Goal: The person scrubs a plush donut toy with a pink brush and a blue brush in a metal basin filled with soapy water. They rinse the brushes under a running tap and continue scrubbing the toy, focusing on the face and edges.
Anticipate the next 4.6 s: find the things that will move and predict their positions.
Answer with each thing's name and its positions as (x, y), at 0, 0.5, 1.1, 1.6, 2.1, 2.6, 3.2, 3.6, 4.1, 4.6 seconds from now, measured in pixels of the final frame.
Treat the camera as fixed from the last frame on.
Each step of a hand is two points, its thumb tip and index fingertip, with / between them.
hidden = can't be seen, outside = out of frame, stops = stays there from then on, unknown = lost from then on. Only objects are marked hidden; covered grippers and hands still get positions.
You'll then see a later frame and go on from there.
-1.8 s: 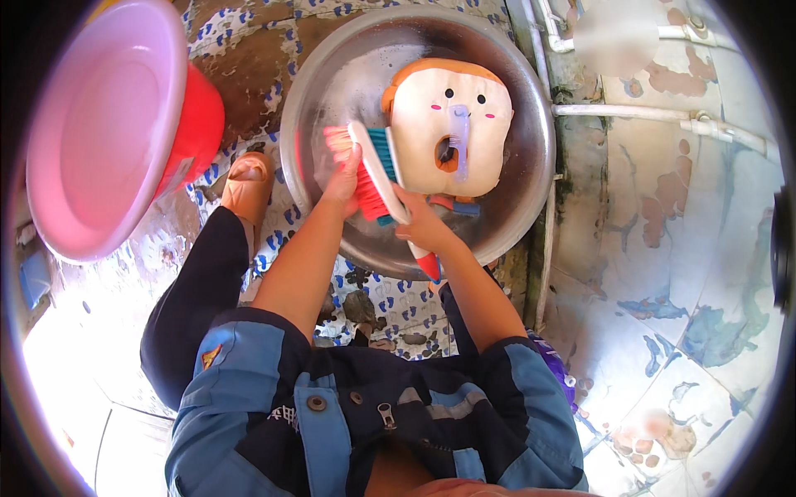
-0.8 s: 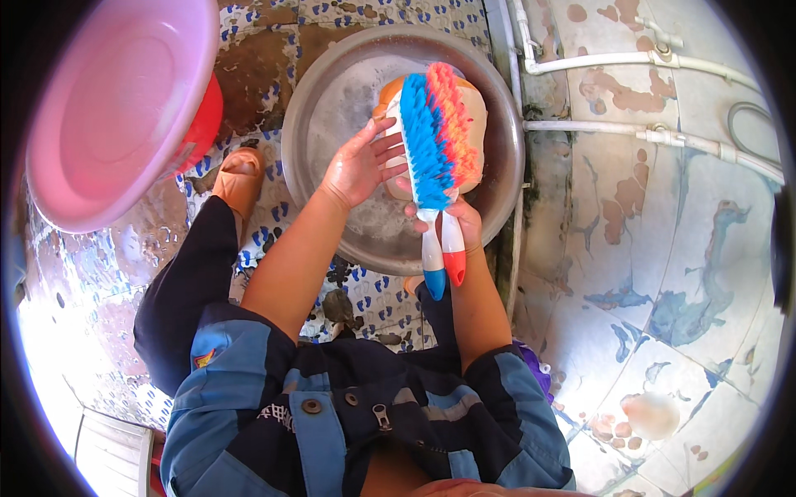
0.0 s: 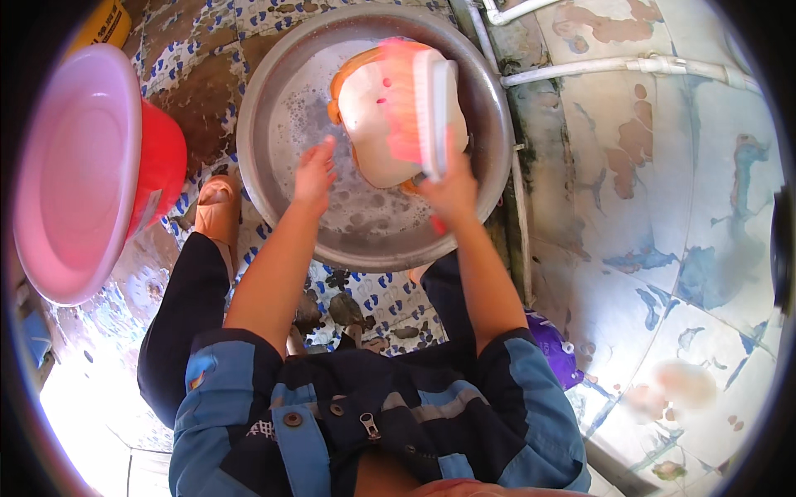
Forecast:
toast-shaped plush toy: (379, 118) (393, 105) (365, 112) (343, 117) (335, 133) (351, 116) stops
pink-bristled brush: (417, 118) (462, 109) (417, 114) (408, 110) (404, 128) (470, 135) (497, 121) (533, 95) (530, 94) (544, 86)
blue-bristled brush: (445, 118) (480, 110) (453, 151) (433, 183) (440, 206) (450, 127) (484, 97) (527, 59) (539, 53) (531, 66)
left hand: (335, 144)/(320, 146) (357, 139)/(312, 118) (403, 148)/(411, 126) (388, 162)/(396, 143) (388, 184)/(395, 168) (431, 161)/(408, 143) (497, 123)/(493, 99) (537, 95)/(532, 76) (536, 77)/(529, 75) (539, 91)/(519, 84)
right hand: (430, 181)/(452, 131) (466, 157)/(480, 119) (398, 162)/(429, 142) (406, 159)/(420, 141) (409, 174)/(423, 149) (459, 187)/(473, 141) (563, 147)/(567, 125) (672, 63)/(689, 63) (541, 83)/(531, 73) (573, 81)/(550, 65)

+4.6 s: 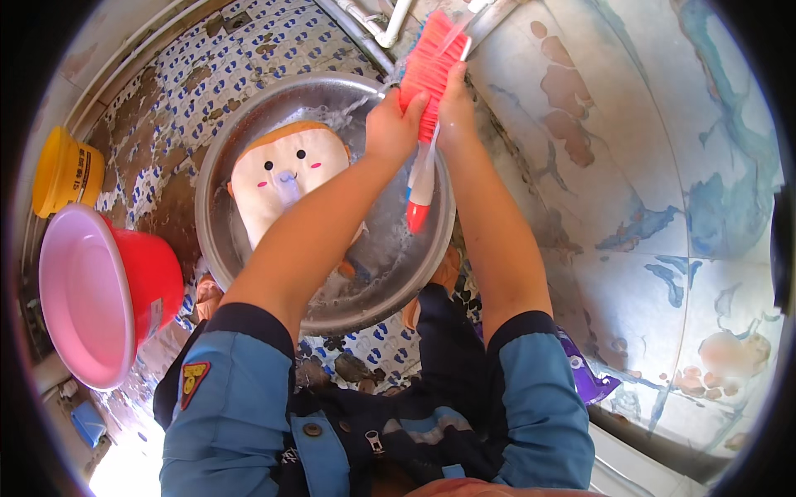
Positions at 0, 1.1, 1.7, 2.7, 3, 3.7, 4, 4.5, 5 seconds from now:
pink-bristled brush: (433, 87) (434, 80) (430, 97) (391, 94) (396, 97) (413, 103) (413, 93) (411, 94) (432, 123)
blue-bristled brush: (408, 75) (425, 25) (444, 55) (437, 92) (467, 90) (446, 90) (444, 79) (434, 68) (451, 79)
left hand: (425, 96)/(410, 99) (416, 5)/(421, 25) (438, 10)/(439, 31) (395, 60)/(392, 56) (399, 67)/(403, 65) (411, 73)/(416, 69) (413, 64)/(397, 58) (404, 64)/(383, 62) (452, 97)/(434, 44)
right hand: (455, 65)/(433, 61) (417, 115)/(442, 71) (402, 125)/(454, 85) (441, 122)/(441, 84) (459, 119)/(471, 88) (438, 111)/(448, 88) (429, 131)/(425, 104) (394, 169)/(430, 116) (413, 172)/(444, 127)

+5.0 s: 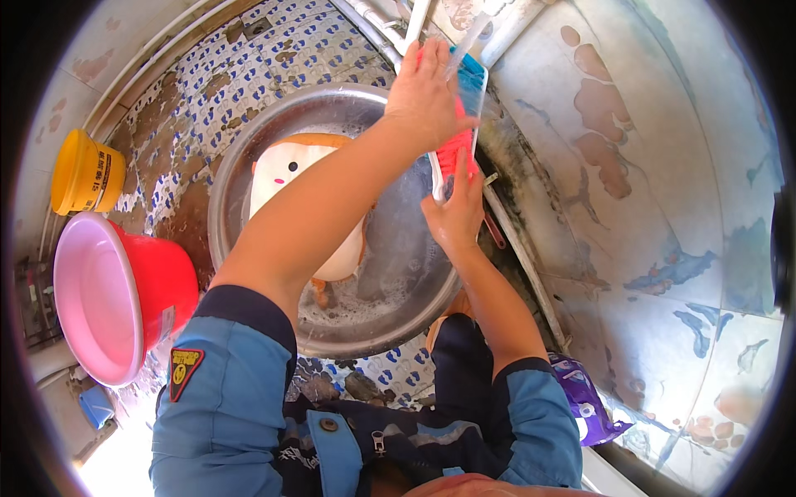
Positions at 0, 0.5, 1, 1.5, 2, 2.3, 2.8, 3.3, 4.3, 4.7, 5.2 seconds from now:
pink-bristled brush: (450, 143) (432, 118) (394, 125) (383, 136) (396, 126) (399, 86) (396, 81) (398, 94) (380, 47) (345, 7) (393, 64)
blue-bristled brush: (471, 93) (449, 78) (428, 106) (431, 131) (429, 112) (437, 81) (446, 76) (446, 74) (420, 87) (388, 44) (399, 60)
left hand: (471, 114)/(450, 54) (449, 116)/(429, 32) (403, 127)/(405, 116) (393, 130)/(389, 134) (397, 95)/(419, 101) (409, 62)/(424, 65) (395, 57)/(404, 63) (377, 67)/(404, 73) (350, 32)/(369, 32) outside/(332, 2) (402, 47)/(371, 70)
right hand: (429, 197)/(463, 148) (421, 188)/(460, 139) (426, 177)/(462, 141) (459, 183)/(461, 160) (447, 170)/(446, 142) (456, 137)/(454, 105) (468, 137)/(470, 107) (466, 140)/(469, 113) (423, 152)/(449, 105) (395, 90)/(417, 51) (426, 170)/(439, 121)

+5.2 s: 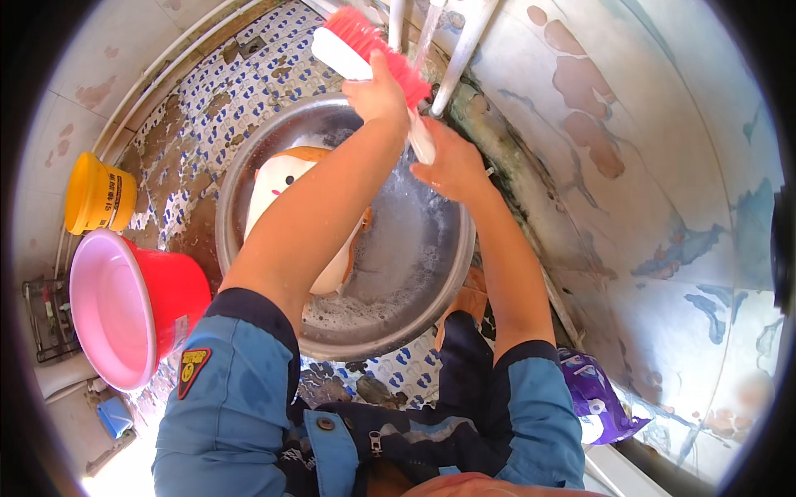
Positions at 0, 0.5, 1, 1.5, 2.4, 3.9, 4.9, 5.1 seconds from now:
pink-bristled brush: (376, 68) (429, 124) (413, 148) (403, 142) (383, 148) (377, 146) (420, 120) (422, 119)
blue-bristled brush: (379, 64) (390, 80) (383, 151) (408, 110) (409, 132) (421, 110) (392, 110) (393, 121)
left hand: (381, 51)/(357, 77) (434, 136)/(403, 95) (376, 81)/(350, 86) (380, 101)/(377, 91) (358, 100)/(377, 90) (329, 93)/(346, 79) (420, 98)/(395, 77) (422, 109)/(393, 96)
right hand: (418, 168)/(427, 120) (427, 209)/(420, 173) (420, 244)/(415, 206) (420, 235)/(448, 180) (422, 222)/(438, 194) (409, 201)/(444, 165) (412, 204)/(407, 193) (415, 195)/(407, 183)

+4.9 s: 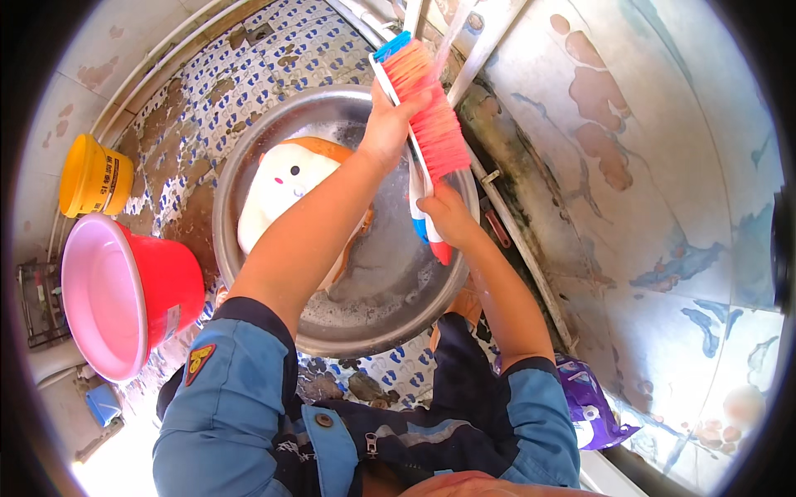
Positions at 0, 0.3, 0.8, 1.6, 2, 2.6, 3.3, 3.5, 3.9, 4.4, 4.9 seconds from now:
pink-bristled brush: (429, 118) (430, 117) (433, 106) (418, 60) (409, 66) (434, 152) (396, 55) (380, 47) (432, 100) (366, 19) (408, 54)
blue-bristled brush: (400, 106) (400, 117) (400, 105) (371, 34) (441, 103) (465, 146) (424, 39) (404, 39) (457, 95) (405, 36) (381, 54)
left hand: (431, 95)/(406, 73) (432, 107)/(401, 92) (422, 90)/(406, 77) (403, 33)/(409, 32) (388, 45)/(407, 39) (423, 140)/(452, 117) (381, 28)/(412, 28) (367, 45)/(428, 51) (421, 97)/(466, 112) (392, 21)/(379, 30) (425, 106)/(379, 82)
right hand: (416, 203)/(411, 191) (419, 194)/(411, 181) (413, 191)/(404, 177) (412, 148)/(415, 109) (411, 175)/(428, 127) (423, 231)/(443, 198) (416, 149)/(447, 97) (417, 145)/(452, 91) (433, 209)/(473, 164) (418, 113)/(438, 82) (418, 189)/(422, 151)

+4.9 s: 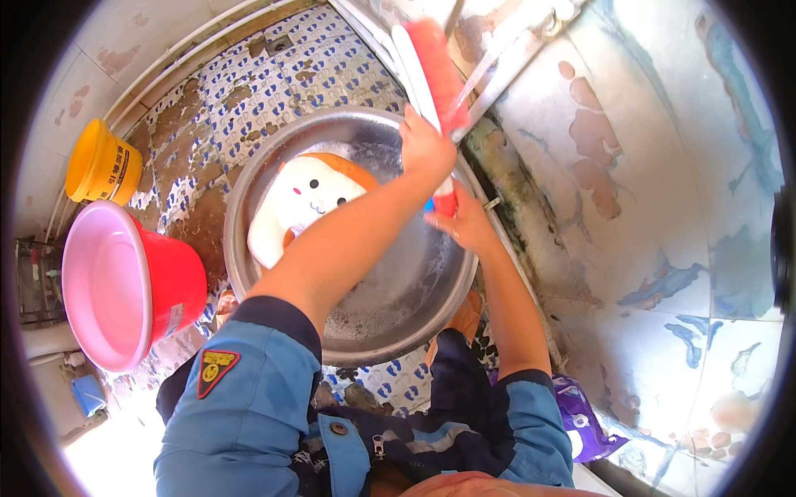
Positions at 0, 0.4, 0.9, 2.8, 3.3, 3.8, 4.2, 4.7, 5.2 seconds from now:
toast-shaped plush toy: (307, 209) (307, 209) (307, 209) (322, 187) (338, 190) (336, 196) (329, 189) (343, 195) (342, 195)
pink-bristled brush: (432, 87) (389, 154) (291, 143) (445, 345) hidden hidden hidden hidden hidden
blue-bristled brush: (408, 84) (368, 151) (273, 137) (441, 330) hidden hidden hidden hidden hidden
white tap handle: (556, 19) (548, 8) outside hidden hidden hidden hidden hidden hidden
left hand: (444, 136)/(403, 110) (381, 211)/(358, 171) (301, 235)/(247, 182) (290, 180)/(296, 181) (334, 165)/(344, 168) (350, 154)/(359, 154) (344, 169)/(352, 170) (363, 163)/(371, 163) (357, 171)/(368, 168)
right hand: (433, 211)/(438, 177) (485, 21)/outside (332, 293)/(333, 222) (487, 422)/(495, 407) unknown

